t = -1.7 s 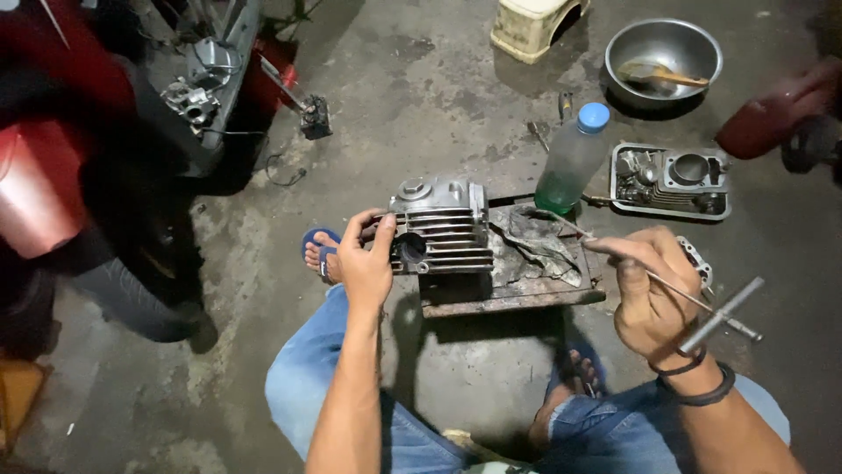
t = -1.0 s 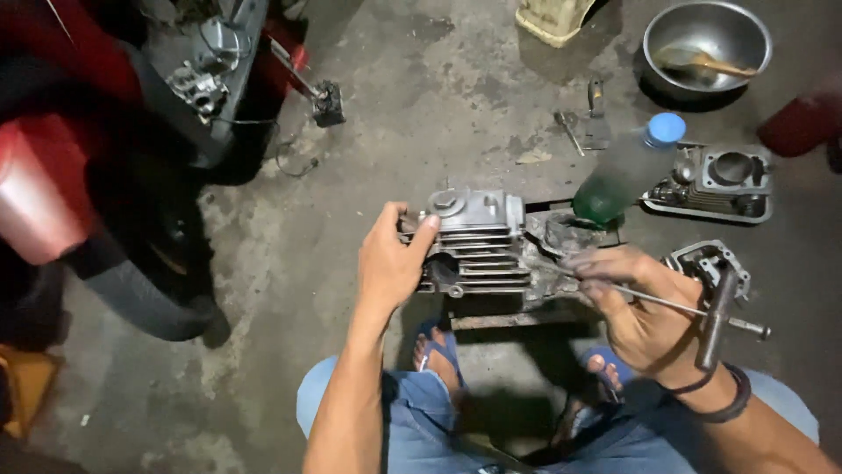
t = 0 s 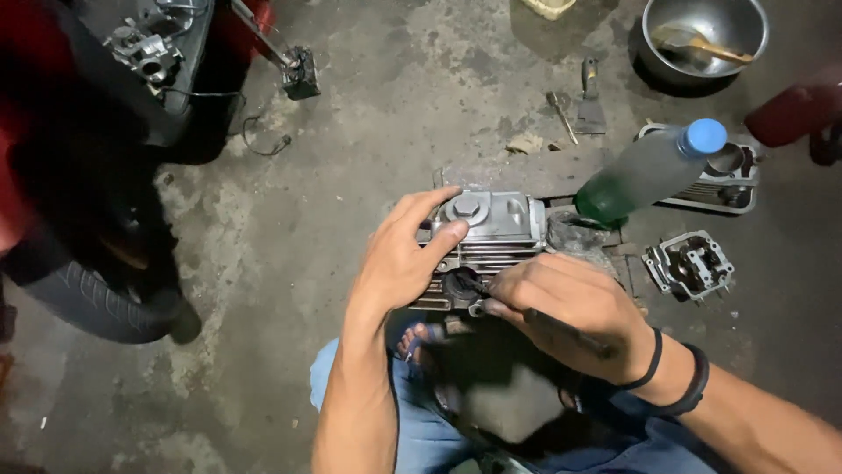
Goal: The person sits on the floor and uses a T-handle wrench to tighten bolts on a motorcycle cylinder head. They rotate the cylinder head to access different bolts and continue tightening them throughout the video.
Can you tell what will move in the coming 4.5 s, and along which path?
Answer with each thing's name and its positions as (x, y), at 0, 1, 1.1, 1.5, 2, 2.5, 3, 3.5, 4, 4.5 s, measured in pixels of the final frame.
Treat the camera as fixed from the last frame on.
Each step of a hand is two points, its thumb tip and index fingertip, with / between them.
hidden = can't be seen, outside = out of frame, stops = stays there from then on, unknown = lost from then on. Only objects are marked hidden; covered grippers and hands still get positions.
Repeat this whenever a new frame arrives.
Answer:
T-handle wrench: (553, 324) (533, 401) (554, 399) (517, 386) (524, 393) (522, 396) (583, 303) (568, 270) (569, 271) (562, 302)
right hand: (495, 310)/(494, 306) (488, 337)/(485, 328) (486, 332)/(482, 325) (485, 335)/(473, 322) (490, 343)/(483, 330) (490, 343)/(483, 332) (507, 300)/(512, 300) (503, 281)/(509, 275) (509, 274)/(507, 273) (520, 307)/(520, 304)

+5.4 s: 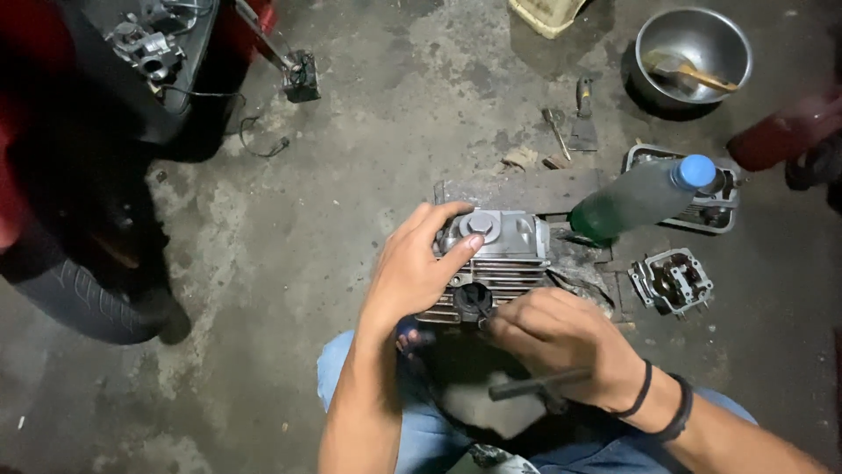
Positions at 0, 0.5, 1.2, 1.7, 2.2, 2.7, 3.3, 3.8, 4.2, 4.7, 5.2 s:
T-handle wrench: (537, 382) (537, 379) (581, 345) (566, 390) (550, 350) (558, 372) (561, 398) (550, 390) (591, 377) (562, 383) (557, 367)
right hand: (500, 346)/(490, 327) (499, 342)/(488, 329) (524, 336)/(525, 326) (506, 354)/(497, 330) (513, 338)/(503, 326) (503, 341)/(499, 325) (502, 353)/(495, 331) (502, 355)/(490, 327) (525, 344)/(517, 334) (517, 350)/(503, 328) (519, 342)/(505, 321)

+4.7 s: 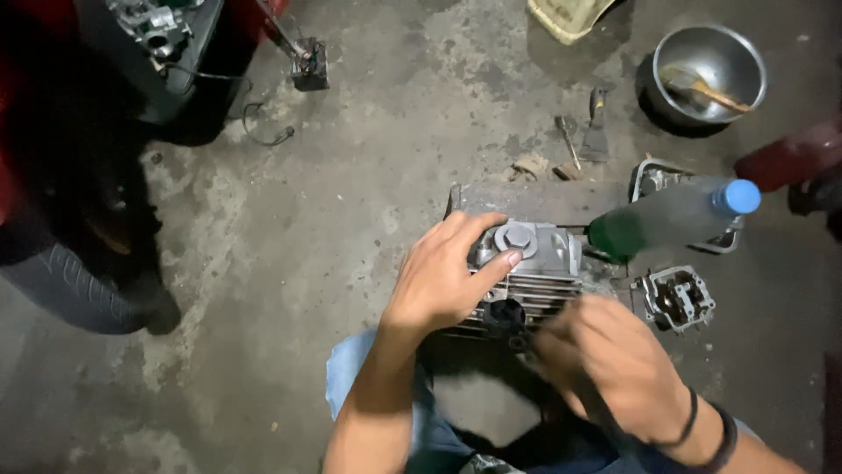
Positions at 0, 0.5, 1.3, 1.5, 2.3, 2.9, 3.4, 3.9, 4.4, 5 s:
T-handle wrench: (592, 400) (587, 382) (593, 393) (592, 386) (660, 374) (613, 409) (596, 392) (618, 389) (606, 386) (623, 389)
right hand: (544, 362)/(532, 338) (546, 354)/(535, 331) (548, 361)/(535, 354) (548, 354)/(537, 350) (599, 346)/(597, 341) (548, 360)/(540, 348) (545, 356)/(537, 346) (561, 347)/(550, 340) (563, 349)/(552, 345) (562, 348)/(556, 344)

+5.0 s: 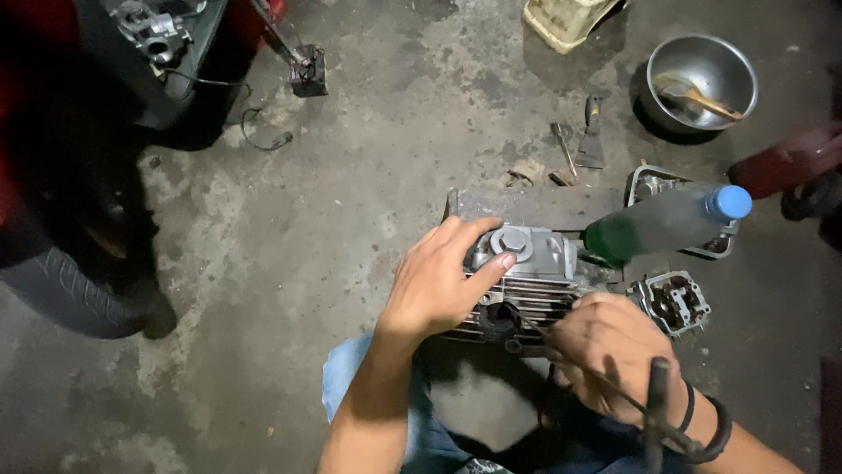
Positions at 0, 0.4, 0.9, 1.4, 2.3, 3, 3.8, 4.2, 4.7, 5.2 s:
T-handle wrench: (616, 390) (620, 385) (612, 386) (614, 380) (612, 381) (603, 383) (607, 343) (597, 351) (593, 336) (588, 314)
finned silver cylinder head: (512, 283) (510, 282) (510, 282) (510, 283) (508, 280) (507, 280) (491, 283) (482, 278) (487, 279) (491, 281)
left hand: (505, 261)/(494, 223) (504, 263)/(493, 223) (505, 262)/(493, 223) (504, 263)/(493, 223) (502, 262)/(491, 223) (501, 261)/(489, 222) (469, 261)/(471, 226) (453, 253)/(459, 222) (459, 254)/(463, 222) (465, 255)/(467, 225)
right hand: (556, 351)/(549, 347) (564, 356)/(556, 341) (557, 355)/(545, 345) (560, 352)/(553, 344) (548, 354)/(550, 349) (543, 346)/(540, 345) (535, 331)/(540, 324) (545, 346)/(530, 329) (539, 333)/(539, 325) (541, 324)/(541, 317)

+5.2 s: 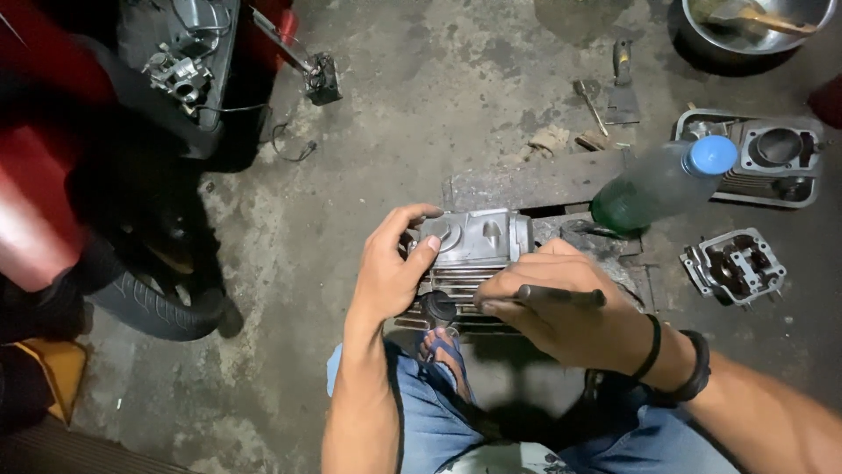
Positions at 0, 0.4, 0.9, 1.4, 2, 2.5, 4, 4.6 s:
T-handle wrench: (539, 298) (558, 367) (541, 366) (550, 367) (557, 342) (554, 358) (558, 361) (552, 378)
right hand: (490, 310)/(487, 304) (488, 327)/(478, 318) (484, 332)/(472, 317) (483, 337)/(475, 322) (492, 326)/(484, 316) (482, 321)/(483, 323) (491, 320)/(483, 317) (483, 328)/(475, 326)

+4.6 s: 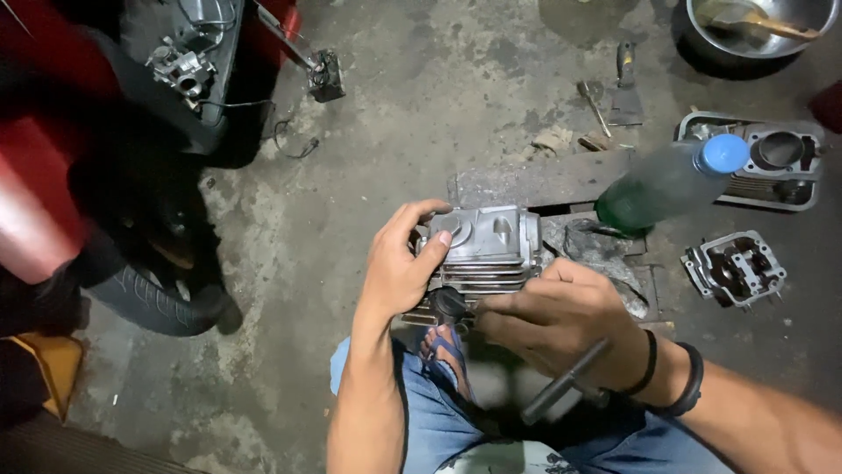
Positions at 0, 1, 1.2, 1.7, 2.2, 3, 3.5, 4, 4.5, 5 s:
T-handle wrench: (558, 377) (523, 411) (535, 406) (551, 291) (561, 309) (566, 321) (553, 335) (541, 345) (540, 305) (537, 348)
right hand: (489, 325)/(481, 323) (491, 345)/(475, 329) (493, 329)/(480, 319) (495, 312)/(492, 304) (491, 326)/(482, 309) (487, 314)/(479, 301) (487, 328)/(479, 315) (485, 325)/(475, 310) (498, 323)/(494, 299) (507, 345)/(493, 316)

